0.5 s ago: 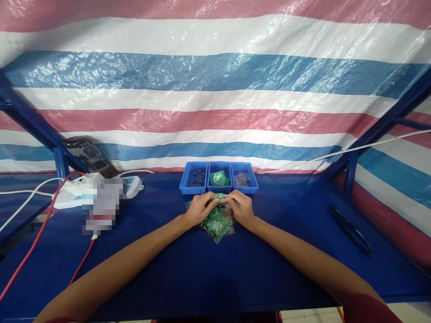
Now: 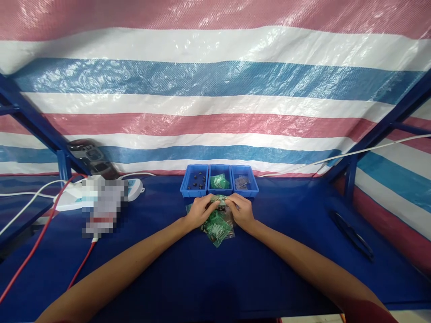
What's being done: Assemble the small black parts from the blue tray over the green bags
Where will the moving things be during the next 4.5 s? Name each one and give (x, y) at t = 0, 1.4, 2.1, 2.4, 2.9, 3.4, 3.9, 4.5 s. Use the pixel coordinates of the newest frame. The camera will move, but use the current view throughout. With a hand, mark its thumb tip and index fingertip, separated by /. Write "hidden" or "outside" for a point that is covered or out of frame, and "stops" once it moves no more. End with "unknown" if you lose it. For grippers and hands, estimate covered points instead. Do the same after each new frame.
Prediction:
right hand: (228, 200)/(224, 204) (234, 195)/(232, 199) (227, 200)/(226, 203) stops

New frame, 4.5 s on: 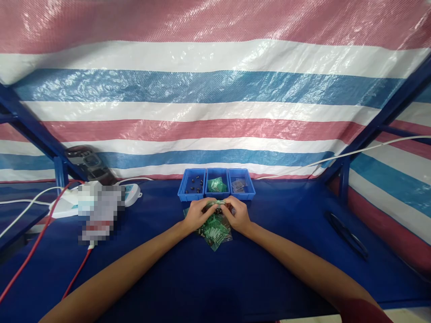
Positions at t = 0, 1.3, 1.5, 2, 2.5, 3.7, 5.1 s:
small green circuit board: (218, 203) (220, 186) hidden hidden hidden hidden hidden
left hand: (216, 206)/(218, 203) (213, 203)/(214, 195) (213, 202)/(214, 195) (213, 202)/(217, 199) (210, 201)/(215, 199) (212, 203)/(218, 197) (217, 205)/(214, 207)
right hand: (223, 206)/(222, 208) (226, 179)/(225, 176) (225, 202)/(226, 205) (231, 220)/(226, 213) (220, 212)/(217, 209) (225, 202)/(224, 202) (226, 203)/(224, 202)

